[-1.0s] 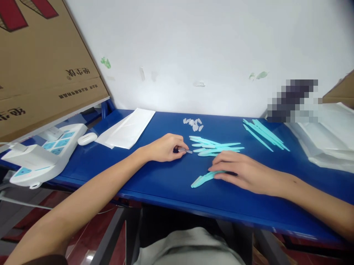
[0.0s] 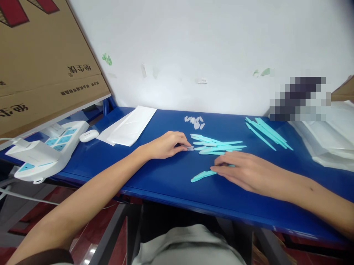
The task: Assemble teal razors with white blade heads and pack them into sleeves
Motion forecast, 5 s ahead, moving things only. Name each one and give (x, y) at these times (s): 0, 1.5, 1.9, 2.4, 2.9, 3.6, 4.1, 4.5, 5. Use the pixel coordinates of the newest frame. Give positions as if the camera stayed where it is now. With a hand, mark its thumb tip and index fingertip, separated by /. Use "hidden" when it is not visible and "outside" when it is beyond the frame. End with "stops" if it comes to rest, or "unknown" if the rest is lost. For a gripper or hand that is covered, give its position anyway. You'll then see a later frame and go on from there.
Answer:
pair of teal razors: (212, 173) (218, 160) (215, 162) (215, 161) (208, 163) (212, 160) (213, 139) hidden hidden
translucent white blade caps: (190, 148) (198, 161) (197, 161) (198, 161) (200, 162) (199, 158) (195, 136) hidden hidden
left hand: (188, 149)/(193, 149) (196, 163)/(194, 161) (196, 163)/(196, 161) (195, 164)/(196, 162) (201, 166)/(200, 166) (201, 161)/(189, 159) (193, 136)/(191, 137) (146, 111)/(143, 114) (154, 124)/(140, 114)
right hand: (222, 173)/(211, 172) (227, 163)/(212, 158) (226, 164)/(214, 158) (227, 162)/(214, 156) (222, 165)/(207, 160) (221, 162)/(208, 158) (226, 144)/(216, 138) (221, 153)/(214, 143) (229, 159)/(213, 137)

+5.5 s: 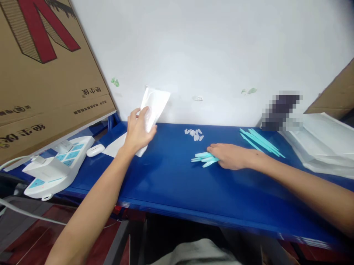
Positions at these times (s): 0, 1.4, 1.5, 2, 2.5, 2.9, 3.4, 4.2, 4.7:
white packing sleeve: (149, 118) (156, 129) (160, 131) (156, 132) (181, 142) hidden (215, 154) hidden (339, 149)
bundle of capped teal razors: (210, 158) (228, 142) (213, 150) (194, 131) (207, 134) (222, 137) hidden hidden hidden
left hand: (156, 128)/(148, 109) (148, 117)/(157, 122) (152, 118)/(160, 123) (168, 130)/(166, 122) (170, 135)/(175, 126) (186, 142)/(192, 132) (196, 148)/(198, 135) (302, 204)/(327, 233) (190, 121)/(193, 131)
right hand: (220, 158)/(208, 158) (212, 145)/(222, 153) (206, 151)/(212, 156) (200, 127)/(194, 127) unknown

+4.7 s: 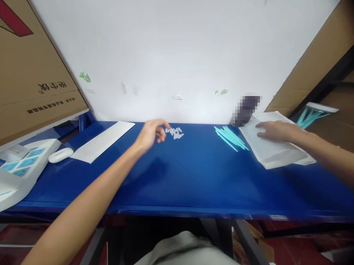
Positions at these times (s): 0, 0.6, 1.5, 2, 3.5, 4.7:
white packing sleeve: (277, 141) (262, 138) stops
bunch of teal razors: (231, 138) (226, 136) (200, 145) (204, 143) (197, 148) (200, 145)
left hand: (166, 121)/(169, 130) (144, 128)/(143, 134) (165, 142)/(172, 144) (167, 145)/(169, 148) (173, 145)/(168, 150) (178, 152)/(178, 149)
right hand: (257, 133)/(255, 128) (227, 131)/(233, 134) (206, 147)/(205, 147) (212, 143)/(214, 145) (207, 150)/(206, 153) (206, 159)/(204, 161)

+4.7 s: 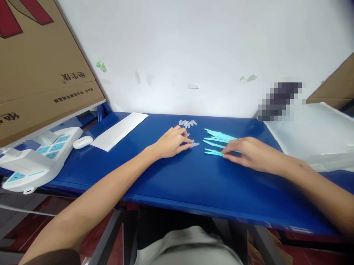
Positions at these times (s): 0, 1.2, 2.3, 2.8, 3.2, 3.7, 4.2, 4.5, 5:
pair of teal razors: (219, 153) (220, 149) (216, 155) (215, 156) (211, 157) (217, 160) (220, 161) stops
translucent white blade caps: (194, 144) (197, 149) (201, 153) (200, 153) (202, 155) (202, 160) stops
left hand: (192, 146)/(192, 143) (196, 151)/(198, 150) (200, 155)/(201, 155) (200, 154)/(201, 154) (205, 159)/(204, 157) (186, 136)/(182, 137) (187, 141)/(190, 142) (185, 137)/(188, 138) (183, 132)/(185, 128)
right hand: (224, 156)/(221, 157) (224, 151)/(215, 149) (221, 158)/(209, 156) (220, 159)/(209, 156) (214, 159)/(205, 156) (217, 157)/(212, 151) (224, 145)/(224, 144) (226, 147)/(224, 143) (224, 147)/(224, 148)

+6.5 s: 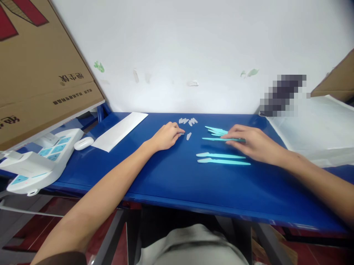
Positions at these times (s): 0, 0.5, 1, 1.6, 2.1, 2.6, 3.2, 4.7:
pair of teal razors: (222, 139) (223, 139) (222, 138) (216, 144) (214, 144) (214, 147) (220, 152) (220, 152)
translucent white blade caps: (189, 136) (188, 136) (194, 140) (197, 144) (197, 145) (200, 147) (203, 150) (203, 150)
left hand: (181, 134)/(185, 133) (183, 134)/(187, 136) (193, 142)/(195, 140) (195, 146)/(195, 145) (195, 146)/(196, 145) (203, 151)/(202, 147) (184, 130)/(184, 122) (183, 136)/(188, 135)
right hand: (227, 141)/(221, 141) (227, 140)/(223, 140) (228, 141)/(219, 138) (224, 145)/(211, 144) (223, 146)/(211, 144) (217, 148)/(207, 146) (231, 138)/(226, 137) (231, 143)/(225, 143)

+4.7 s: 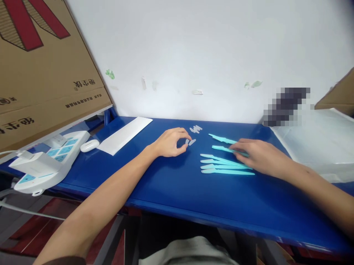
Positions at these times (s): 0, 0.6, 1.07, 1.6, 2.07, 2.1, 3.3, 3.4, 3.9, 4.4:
pair of teal razors: (228, 150) (229, 151) (229, 150) (229, 149) (228, 150) (227, 150) (217, 152) (217, 151) (216, 152) (212, 151)
translucent white blade caps: (191, 142) (192, 141) (194, 142) (194, 145) (196, 147) (197, 147) (202, 150) stops
left hand: (187, 143)/(192, 142) (193, 140)/(184, 144) (194, 143)/(192, 141) (195, 145)/(194, 145) (195, 148)/(195, 148) (196, 149)/(196, 149) (200, 152)/(200, 151) (200, 152)/(200, 151) (200, 153)/(201, 151) (203, 154)/(202, 152)
right hand: (235, 152)/(229, 151) (236, 154)/(228, 153) (236, 153)/(229, 152) (238, 152)/(229, 150) (234, 153)/(226, 150) (233, 153)/(225, 150) (226, 152)/(217, 149) (225, 152)/(217, 149) (224, 151)/(214, 149) (219, 154)/(208, 151)

